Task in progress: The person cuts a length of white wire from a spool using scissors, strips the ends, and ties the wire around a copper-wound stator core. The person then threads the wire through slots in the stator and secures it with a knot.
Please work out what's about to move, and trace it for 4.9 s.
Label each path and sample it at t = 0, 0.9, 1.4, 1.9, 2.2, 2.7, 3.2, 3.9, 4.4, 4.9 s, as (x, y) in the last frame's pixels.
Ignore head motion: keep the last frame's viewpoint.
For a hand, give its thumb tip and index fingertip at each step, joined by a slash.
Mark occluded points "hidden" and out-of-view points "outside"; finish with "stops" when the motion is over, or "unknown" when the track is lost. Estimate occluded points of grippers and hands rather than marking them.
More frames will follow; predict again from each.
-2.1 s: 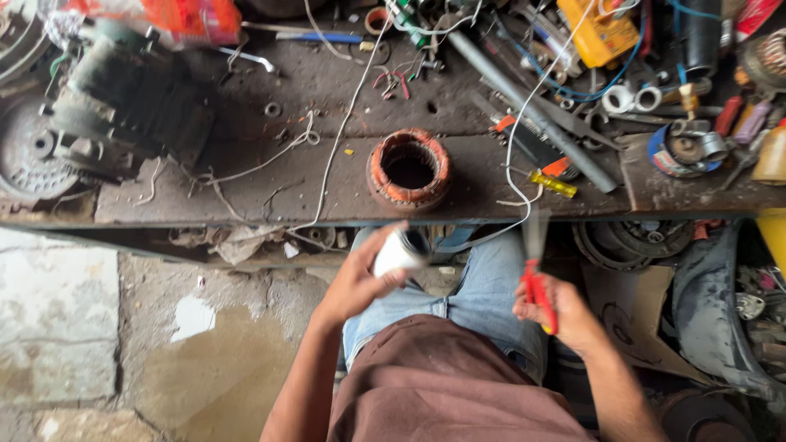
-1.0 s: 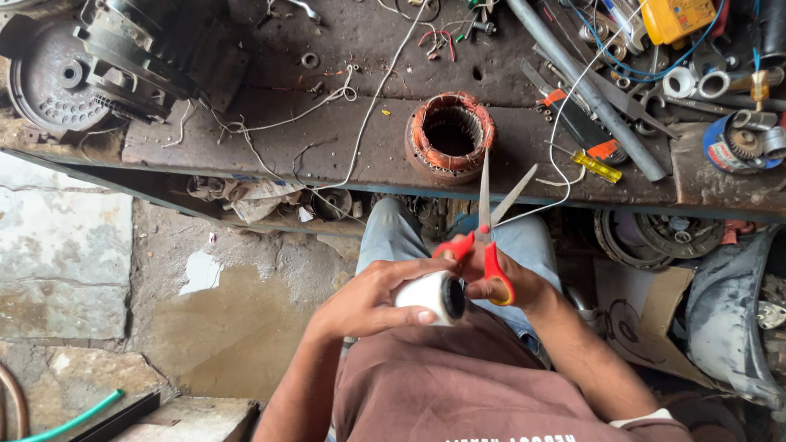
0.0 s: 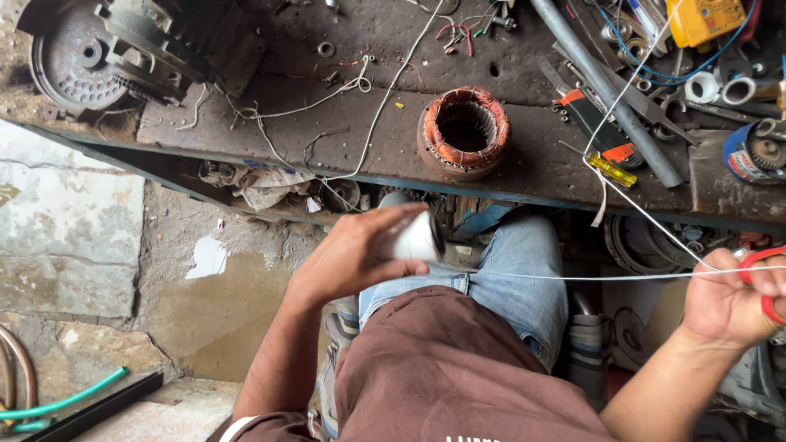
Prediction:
white thread spool: (410, 238) (427, 156) (367, 221) (351, 213) (346, 214) (337, 184) (398, 240) (537, 257) outside outside
red-handled scissors: (769, 276) (461, 262) (432, 214) (423, 212) (421, 214) (433, 214) (519, 280) (695, 131) stops
long length of white string: (682, 249) (600, 192) stops
left hand: (425, 276)/(423, 206) (440, 178)/(429, 122) (367, 222)/(395, 194) (349, 208)/(382, 189) (342, 205)/(392, 181) (324, 172)/(358, 152) (387, 240)/(400, 224) (500, 286)/(487, 232) (491, 305)/(493, 254) (359, 179)/(351, 171)
right hand: outside/(779, 303) (498, 308)/(440, 311) (439, 254)/(392, 236) (429, 260)/(406, 250) (422, 261)/(409, 254) (428, 265)/(421, 259) (519, 312)/(512, 280) (576, 241)/(581, 240) (762, 152)/outside outside

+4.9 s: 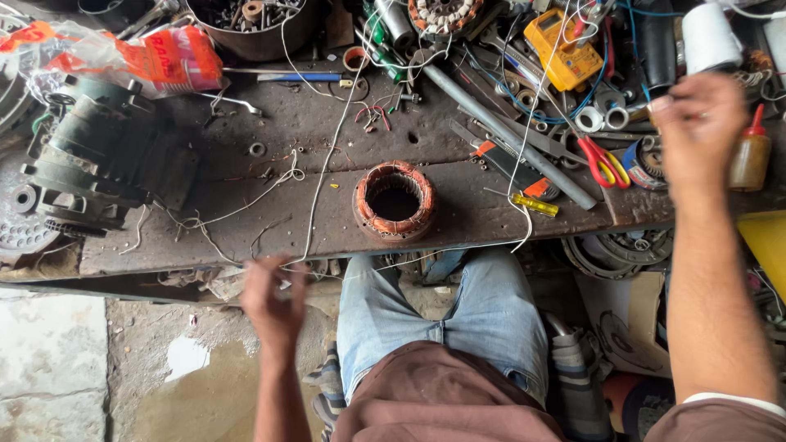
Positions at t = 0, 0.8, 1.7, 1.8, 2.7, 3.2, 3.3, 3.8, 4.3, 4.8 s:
red-handled scissors: (589, 146) (589, 146) (589, 146) (589, 146) (589, 146) (589, 146) (589, 146) (589, 146) (589, 146) (569, 148)
long length of white string: (526, 223) (465, 323) (376, 414) (380, 419) (431, 306) (430, 318) (435, 310) (385, 182) (383, 206) (383, 206)
left hand: (301, 262)/(291, 257) (360, 306)/(348, 287) (173, 344)/(139, 345) (174, 336)/(138, 336) (321, 297)/(317, 308) (437, 336)/(426, 334) (429, 324)/(419, 323) (388, 122)/(409, 79) (253, 166)/(255, 143) (261, 172)/(258, 158)
right hand: (660, 116)/(688, 90) (452, 380)/(453, 375) (657, 265)/(664, 246) unknown

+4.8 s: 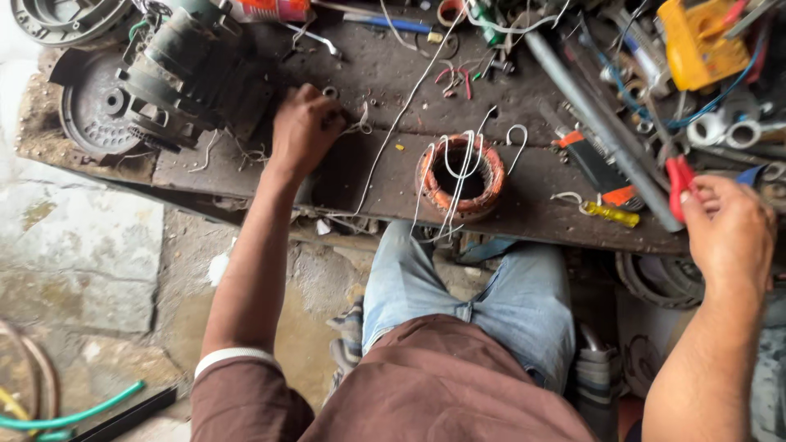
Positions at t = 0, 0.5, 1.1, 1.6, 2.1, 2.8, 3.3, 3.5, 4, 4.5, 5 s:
red-handled scissors: (675, 167) (772, 243) (758, 286) (558, 328) (513, 303) (511, 297) (508, 297) (503, 298) (499, 296) (497, 297) (491, 292)
thin wire needle with knotted string scrap: (355, 126) (373, 141) (359, 240) (445, 262) (475, 277) (486, 283) (477, 275) (475, 275) (475, 277) (481, 279) (472, 275)
left hand: (337, 121)/(338, 106) (368, 135)/(369, 125) (341, 225)/(346, 225) (450, 257)/(449, 250) (482, 286)/(485, 270) (484, 293)/(488, 277) (482, 292)/(484, 277) (481, 291)/(483, 276) (481, 290)/(482, 281) (481, 287)/(479, 280) (476, 286)/(475, 278)
right hand: (686, 201)/(697, 190) (730, 273)/(741, 254) (704, 308)/(745, 300) (522, 360)/(574, 321) (483, 335)/(536, 309) (484, 320)/(531, 308) (484, 319)/(524, 311) (480, 318)/(520, 311) (470, 329)/(516, 310) (468, 325)/(510, 308) (463, 318)/(506, 306)

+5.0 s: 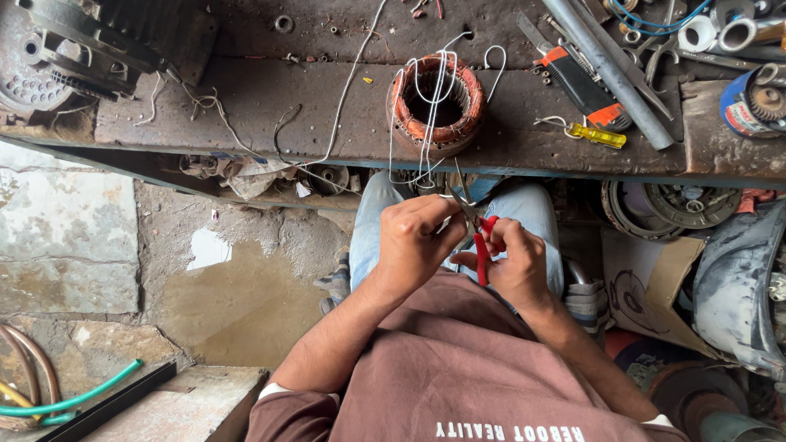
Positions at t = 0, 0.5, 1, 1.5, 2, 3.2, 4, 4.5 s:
red-handled scissors: (478, 226) (478, 222) (501, 217) (481, 265) (477, 236) (479, 223) (475, 227) (484, 235)
thin wire needle with knotted string scrap: (451, 199) (460, 206) (448, 192) (444, 184) (451, 197) (455, 202) (450, 200) (460, 205)
left hand: (460, 219)/(458, 210) (469, 222)/(471, 214) (453, 206)/(452, 196) (445, 197)/(441, 184) (449, 217)/(456, 196) (466, 228)/(468, 204) (455, 217)/(456, 205) (462, 225)/(464, 216)
right hand: (450, 257)/(494, 239) (445, 262)/(495, 227) (458, 261)/(504, 220) (478, 324)/(485, 272) (446, 274)/(494, 239) (452, 248)/(492, 232) (451, 247)/(490, 243) (454, 261)/(493, 243)

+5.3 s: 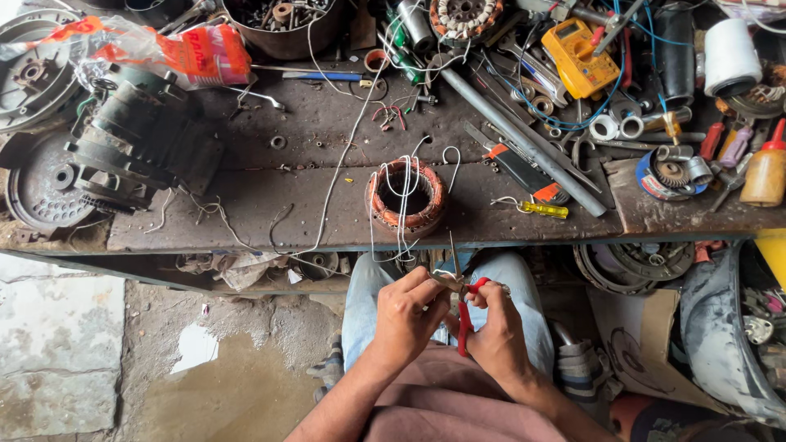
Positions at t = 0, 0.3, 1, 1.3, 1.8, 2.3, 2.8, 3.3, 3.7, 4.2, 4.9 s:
red-handled scissors: (463, 290) (436, 303) (460, 307) (461, 304) (460, 299) (456, 297) (450, 298) (450, 303) (449, 301) (449, 296) (499, 255)
thin wire needle with knotted string scrap: (445, 275) (416, 291) (436, 294) (440, 290) (436, 280) (434, 282) (426, 282) (426, 284) (421, 280) (427, 279) (426, 293)
left hand: (444, 297)/(452, 280) (414, 303)/(417, 297) (437, 311)/(442, 302) (442, 305)/(444, 298) (441, 301)/(440, 287) (438, 301)/(438, 292) (433, 304)/(430, 298) (429, 299)/(430, 290) (426, 298)/(428, 285) (429, 298)/(429, 289) (431, 297)/(426, 298)
right hand: (443, 317)/(475, 294) (449, 339)/(463, 310) (448, 333)/(475, 314) (442, 335)/(474, 311) (439, 335)/(472, 297) (437, 327)/(470, 302) (434, 319)/(466, 308) (428, 335)/(461, 305) (426, 337)/(463, 304) (432, 316)/(465, 306) (478, 283)/(498, 271)

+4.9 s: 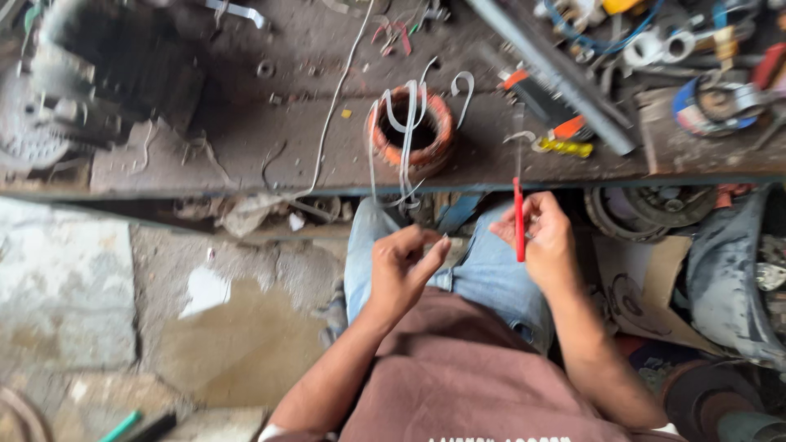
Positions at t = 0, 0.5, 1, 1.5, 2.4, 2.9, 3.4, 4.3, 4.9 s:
red-handled scissors: (518, 199) (543, 100) (532, 112) stops
thin wire needle with knotted string scrap: (437, 239) (440, 247) (439, 244) (455, 262) (464, 262) (453, 236) (464, 240) (492, 255) (506, 267)
left hand: (443, 244)/(437, 245) (436, 254)/(440, 248) (443, 250)/(446, 231) (451, 264)/(451, 250) (460, 270)/(465, 251) (446, 239)/(445, 236) (459, 252)/(462, 255) (485, 232)/(482, 225) (474, 236)/(475, 234)
right hand: (493, 228)/(516, 216) (552, 136)/(563, 115) (523, 171)/(543, 147) (463, 267)/(463, 262) (466, 271)/(474, 273) (506, 255)/(506, 264) (490, 227)/(479, 233) (496, 242)/(491, 232) (499, 245)/(489, 256)

